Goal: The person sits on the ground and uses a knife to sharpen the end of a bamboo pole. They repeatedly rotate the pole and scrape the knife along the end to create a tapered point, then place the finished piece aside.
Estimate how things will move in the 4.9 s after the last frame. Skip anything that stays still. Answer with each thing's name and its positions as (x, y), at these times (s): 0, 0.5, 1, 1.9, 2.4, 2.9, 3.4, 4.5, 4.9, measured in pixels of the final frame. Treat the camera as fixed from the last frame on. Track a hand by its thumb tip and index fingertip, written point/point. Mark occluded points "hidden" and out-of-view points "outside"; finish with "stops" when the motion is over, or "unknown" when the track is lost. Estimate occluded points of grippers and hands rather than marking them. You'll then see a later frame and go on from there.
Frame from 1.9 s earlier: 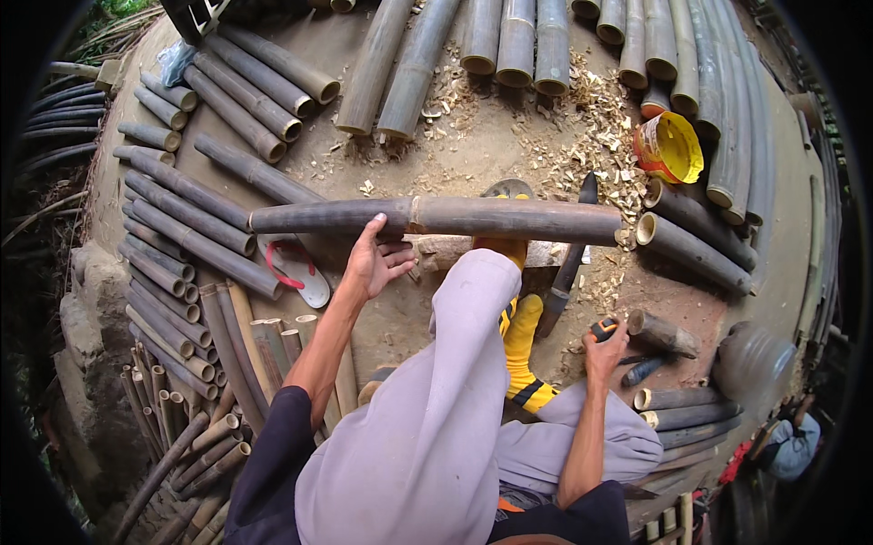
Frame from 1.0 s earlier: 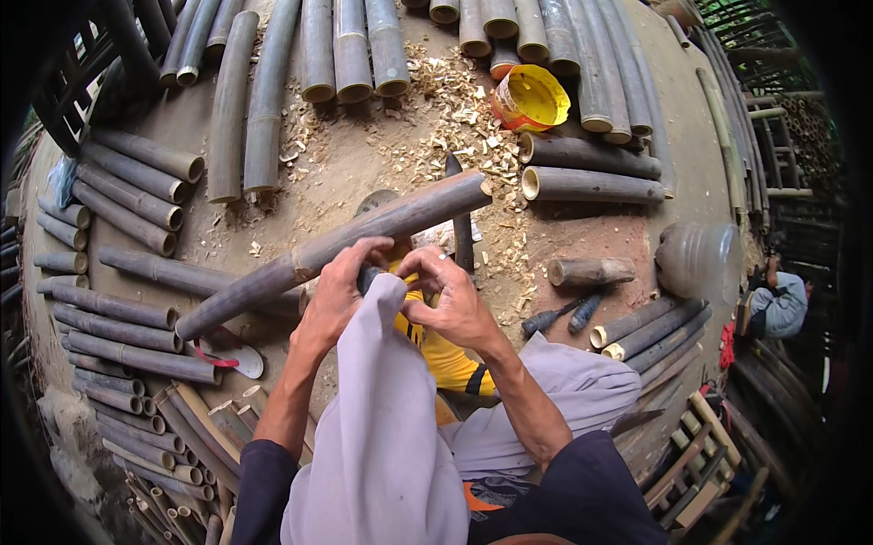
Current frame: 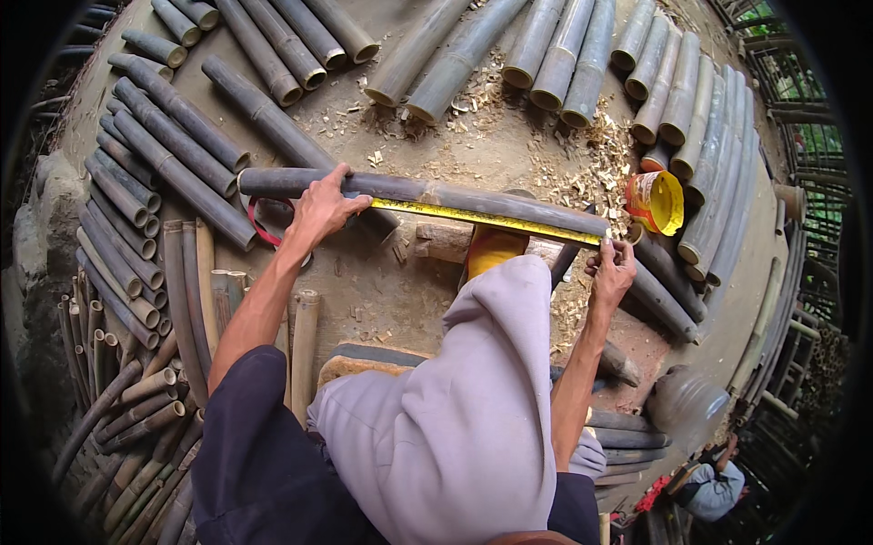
dark bamboo pole with pale middle node: (436, 196) (435, 202) (435, 202) (497, 190) (560, 197) (562, 196) (548, 189) (569, 219) (577, 226)
tape measure with yellow blade: (346, 200) (379, 301) (359, 302) hidden hidden hidden hidden hidden hidden
long knife with dark handle: (562, 263) (562, 263) (553, 270) (582, 265) (566, 244) (577, 244) (605, 241) (549, 247) (554, 243)
left hand: (365, 198)/(345, 179) (395, 289)/(382, 291) (376, 254)/(371, 247) (446, 113)/(448, 107) (546, 118)/(528, 107) (547, 122)/(530, 100) (527, 118)/(515, 107) (533, 166)/(524, 103) (534, 183)/(533, 108)
right hand: (609, 237)/(606, 245) (592, 293)/(600, 288) (517, 311)/(534, 306) (536, 320)/(553, 318) (528, 297)/(548, 296) (532, 302)/(553, 300) (546, 300)/(563, 300) (522, 305)/(534, 302) (526, 305)/(537, 300)

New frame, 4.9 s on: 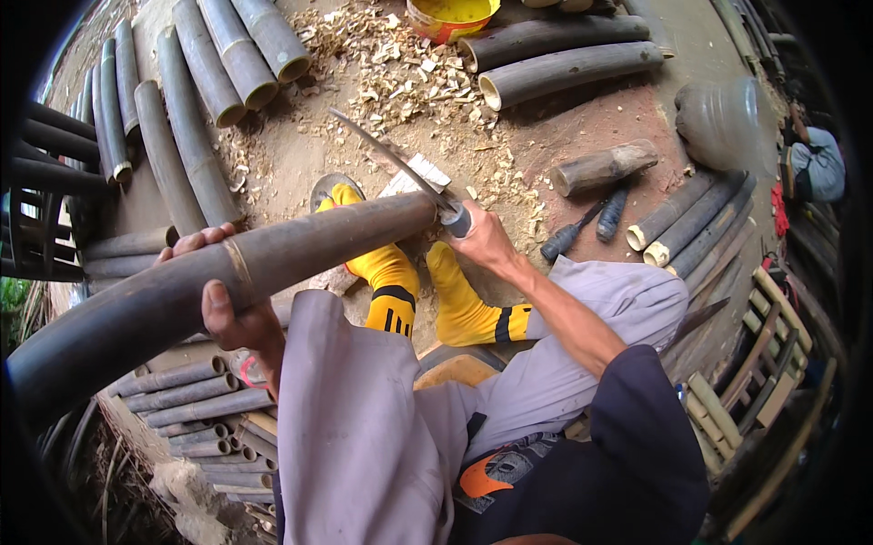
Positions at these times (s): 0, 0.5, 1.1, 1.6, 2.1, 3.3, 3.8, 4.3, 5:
dark bamboo pole with pale middle node: (269, 259) (279, 249) (261, 273) (272, 271) (245, 267) (262, 268) (263, 261) (243, 274) (262, 258)
long knife with dark handle: (402, 166) (410, 167) (405, 162) (410, 144) (406, 141) (400, 165) (406, 161) (400, 167) (436, 183)
left hand: (214, 292)/(167, 245) (199, 283)/(165, 232) (194, 326)/(150, 273) (211, 344)/(152, 275) (145, 322)/(127, 282) (176, 351)/(130, 281) (178, 361)/(127, 274) (136, 317)/(126, 273) (149, 328)/(124, 281)

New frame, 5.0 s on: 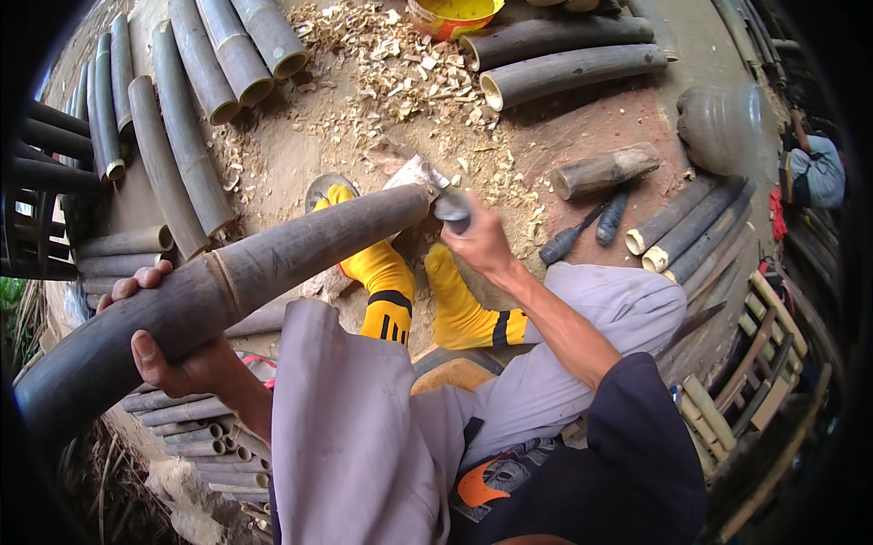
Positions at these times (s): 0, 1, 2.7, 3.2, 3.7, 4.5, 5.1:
dark bamboo pole with pale middle node: (252, 270) (264, 275) (263, 287) (239, 255) (233, 231) (239, 222) (239, 222)
long knife with dark handle: (431, 184) (395, 166) (406, 164) (451, 148) (445, 144) (452, 142) (462, 150)
streaked gray bamboo pole with dark node: (256, 320) (256, 320) (256, 320) (256, 320) (256, 320) (169, 401) (131, 339)
left hand: (140, 345)/(113, 295) (165, 374)/(106, 293) (171, 406)/(106, 330) (189, 268)/(201, 259) (226, 264)/(219, 277) (202, 331)/(209, 316) (129, 323)/(134, 287)
right hand: (447, 228)/(454, 206) (453, 234)/(457, 212) (460, 226)/(461, 206) (471, 239)/(481, 235) (466, 242)/(479, 236) (471, 245)/(485, 237) (466, 251)/(482, 229)

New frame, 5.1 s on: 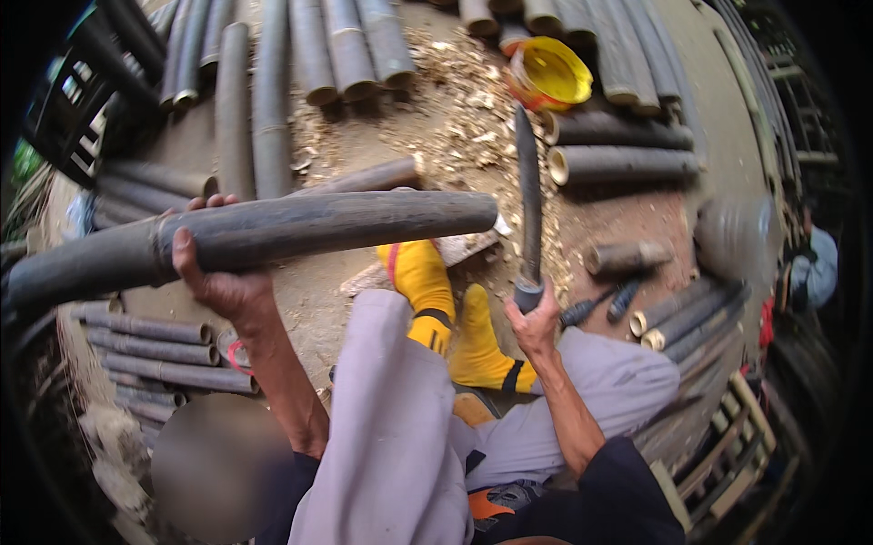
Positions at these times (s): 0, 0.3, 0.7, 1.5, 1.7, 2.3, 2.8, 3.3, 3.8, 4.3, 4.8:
long knife with dark handle: (531, 211) (503, 207) (477, 203) (476, 204) (489, 186) (482, 222) (471, 209) (475, 199) (475, 195) (506, 172) (505, 214)
streaked gray bamboo pole with dark node: (239, 234) (283, 234) (319, 225) (331, 220) (318, 222) (321, 229) (329, 204) (308, 231) (306, 232) (312, 230) (320, 233)
left hand: (180, 233)/(195, 202) (202, 231)/(189, 194) (235, 232)/(206, 163) (248, 233)/(217, 147) (241, 241)/(206, 145) (241, 272)/(206, 145) (224, 216)/(229, 133) (188, 259)/(173, 171) (199, 260)/(177, 157) (183, 292)/(177, 160) (196, 307)/(187, 152)
right hand: (508, 297)/(526, 283) (500, 293)/(520, 278) (486, 276)/(501, 262) (489, 272)/(502, 261) (496, 271)/(511, 257) (491, 270)/(503, 258) (489, 276)/(500, 259) (492, 273)/(503, 261) (496, 273)/(507, 260) (499, 266)/(512, 252) (491, 271)/(501, 256)

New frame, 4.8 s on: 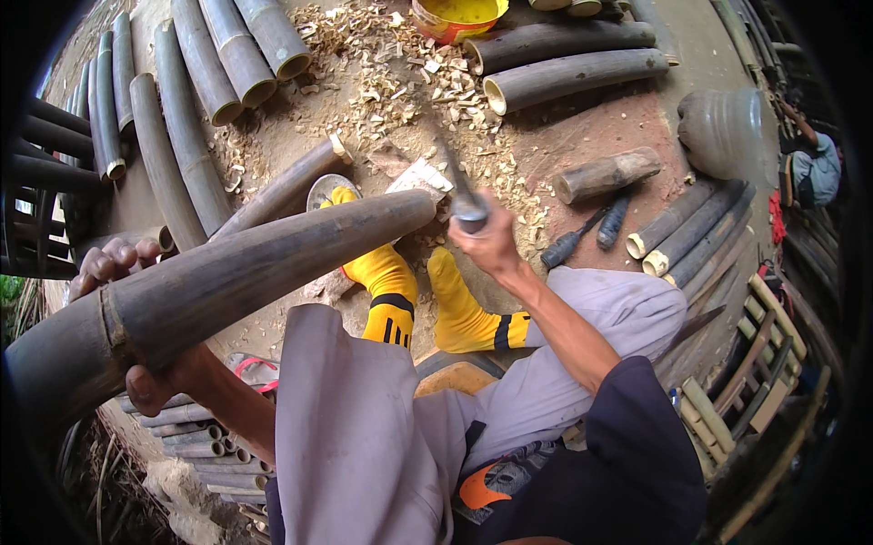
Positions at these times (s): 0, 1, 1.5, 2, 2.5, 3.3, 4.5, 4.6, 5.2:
long knife with dark handle: (450, 163) (410, 169) (410, 165) (412, 150) (434, 121) (430, 122) (447, 119) (450, 192) (410, 168)
streaked gray bamboo pole with dark node: (211, 283) (219, 286) (211, 279) (221, 288) (222, 301) (221, 298) (227, 304) (229, 300) (224, 296)
left hand: (138, 389)/(87, 275) (131, 377)/(81, 286) (99, 348)/(89, 276) (110, 373)/(80, 302) (127, 404)/(79, 317) (104, 391)/(80, 327) (133, 438)/(75, 340) (123, 421)/(75, 321) (96, 391)/(85, 318)

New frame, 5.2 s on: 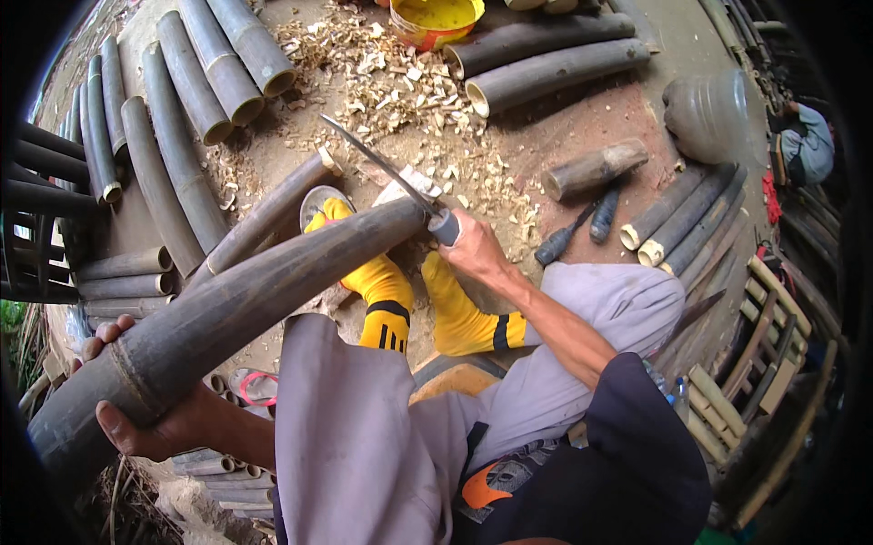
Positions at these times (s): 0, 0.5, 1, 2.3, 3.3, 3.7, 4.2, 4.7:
long knife with dark handle: (397, 176) (401, 159) (422, 130) (409, 177) (330, 151) (335, 174) (347, 104) (354, 172)
streaked gray bamboo pole with dark node: (222, 313) (221, 314) (230, 323) (217, 320) (225, 337) (229, 346) (232, 320) (240, 317)
left hand: (103, 412)/(89, 342) (107, 421)/(81, 348) (136, 456)/(75, 365) (133, 458)/(83, 375) (288, 419)/(213, 389) (285, 425)/(225, 394) (300, 412)/(217, 387) (286, 404)/(235, 383)
right hand: (443, 244)/(449, 227) (443, 239)/(449, 214) (443, 238)/(448, 220) (449, 246)/(455, 229) (375, 206)/(384, 170) (361, 213)/(381, 180) (402, 203)/(420, 178) (382, 217)/(394, 185)

